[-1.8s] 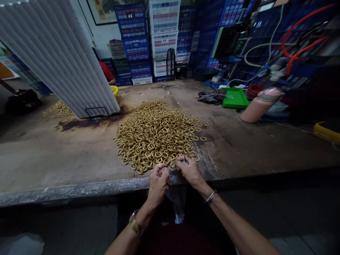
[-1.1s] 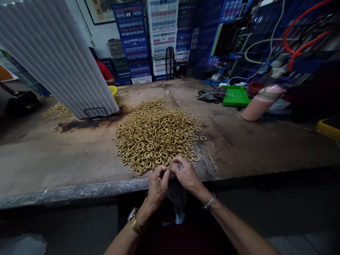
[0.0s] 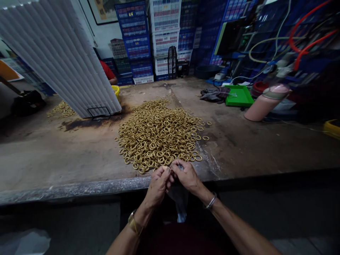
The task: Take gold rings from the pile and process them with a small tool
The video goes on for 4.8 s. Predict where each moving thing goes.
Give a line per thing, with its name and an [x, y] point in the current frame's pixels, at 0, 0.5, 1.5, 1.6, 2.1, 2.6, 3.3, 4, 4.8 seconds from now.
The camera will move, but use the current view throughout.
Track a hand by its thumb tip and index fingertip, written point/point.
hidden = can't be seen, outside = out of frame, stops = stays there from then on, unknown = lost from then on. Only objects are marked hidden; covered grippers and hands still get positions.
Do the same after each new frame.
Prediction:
small black hand tool: [180, 166] [173, 172] [176, 166] [177, 166] [179, 171] [178, 173] [180, 173] [170, 179] [168, 179]
small bunch of gold rings: [170, 169] [168, 170] [165, 176] [165, 175] [168, 174] [168, 176] [168, 178] [165, 181] [161, 181]
left hand: [169, 168]/[172, 177] [167, 167]/[169, 176] [164, 169]/[163, 176] [164, 170]/[163, 175] [167, 172]/[164, 175] [167, 176]/[167, 176] [167, 177]/[167, 179] [167, 180]/[166, 182] [160, 180]/[160, 184]
right hand: [171, 164]/[172, 170] [176, 176]/[172, 175] [167, 170]/[170, 174] [167, 169]/[169, 173] [170, 170]/[170, 171] [170, 169]/[169, 175] [172, 170]/[170, 175] [175, 180]/[171, 179] [170, 182]/[168, 185]

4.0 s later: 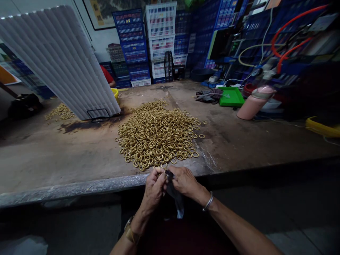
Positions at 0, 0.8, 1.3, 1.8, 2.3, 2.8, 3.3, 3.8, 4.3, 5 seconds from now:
small black hand tool: [169, 174] [167, 174] [170, 167] [175, 168] [172, 167] [200, 150] [199, 150] [183, 158] [177, 163] [173, 175]
small bunch of gold rings: [165, 175] [161, 175] [160, 174] [160, 175] [161, 183] hidden hidden hidden hidden hidden
small bunch of gold rings: hidden hidden hidden hidden hidden hidden hidden [173, 168] [168, 169] [168, 173]
left hand: [167, 174]/[166, 176] [160, 174]/[161, 178] [162, 176]/[162, 180] [159, 173]/[159, 178] [164, 183]/[163, 189] unknown
right hand: [174, 175]/[170, 175] [170, 177]/[167, 180] [161, 169]/[163, 175] [167, 167]/[169, 174] [174, 170]/[172, 170] [199, 153]/[201, 151] [196, 154]/[196, 154] [174, 163]/[175, 164] [168, 164]/[171, 170] [170, 176]/[169, 180]

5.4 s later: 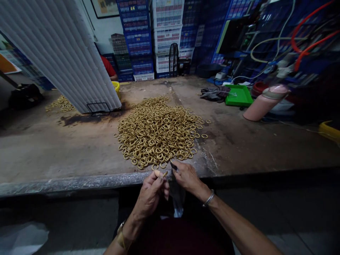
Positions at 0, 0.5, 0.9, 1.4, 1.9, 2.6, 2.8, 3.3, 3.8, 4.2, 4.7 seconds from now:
small black hand tool: [174, 166] [167, 159] [168, 158] [176, 160] [172, 166] [168, 174] [170, 167] [167, 150] [175, 149] [176, 155] [181, 155]
small bunch of gold rings: [164, 175] [157, 176] [154, 180] [164, 167] [164, 168] [164, 172] [163, 176] [152, 183] [158, 165] [166, 155] [161, 156]
left hand: [163, 176]/[164, 180] [155, 171]/[159, 172] [157, 168]/[158, 174] [163, 164]/[165, 163] [166, 171]/[168, 175] [164, 170]/[165, 177] [164, 174]/[164, 181] [153, 170]/[157, 170] [160, 161]/[161, 166] [171, 155]/[168, 154] [164, 153]/[162, 154]
right hand: [175, 170]/[171, 167] [170, 164]/[167, 155] [169, 160]/[166, 157] [166, 162]/[167, 165] [165, 165]/[166, 171] [171, 176]/[166, 176] [172, 171]/[168, 169] [166, 152]/[169, 150] [173, 150]/[172, 150] [171, 155]/[170, 157] [172, 154]/[172, 156]

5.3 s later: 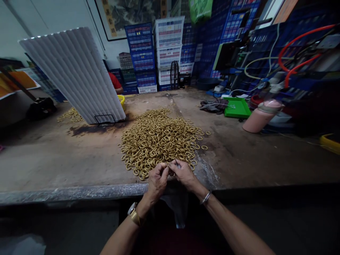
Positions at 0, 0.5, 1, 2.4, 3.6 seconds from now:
small black hand tool: [177, 164] [177, 168] [170, 175] [172, 175] [173, 179]
small bunch of gold rings: [167, 166] [169, 174] [166, 175] [162, 179] [162, 185]
left hand: [169, 168]/[171, 171] [165, 170]/[167, 177] [165, 171]/[164, 176] [162, 176]/[161, 181] [165, 181]/[163, 183]
right hand: [169, 163]/[170, 169] [169, 166]/[170, 171] [170, 177]/[169, 180] [164, 174]/[163, 177] [164, 179]/[163, 181]

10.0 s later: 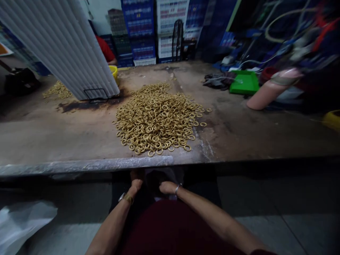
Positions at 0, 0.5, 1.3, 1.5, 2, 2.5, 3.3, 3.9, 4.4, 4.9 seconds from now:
small black hand tool: hidden [174, 181] [179, 153] [173, 156] [170, 156] [163, 162] [161, 144] [167, 142] [163, 150] [167, 150]
small bunch of gold rings: hidden hidden [173, 153] [164, 158] [161, 161] [158, 161] [148, 164] [153, 150] [155, 153] [156, 154]

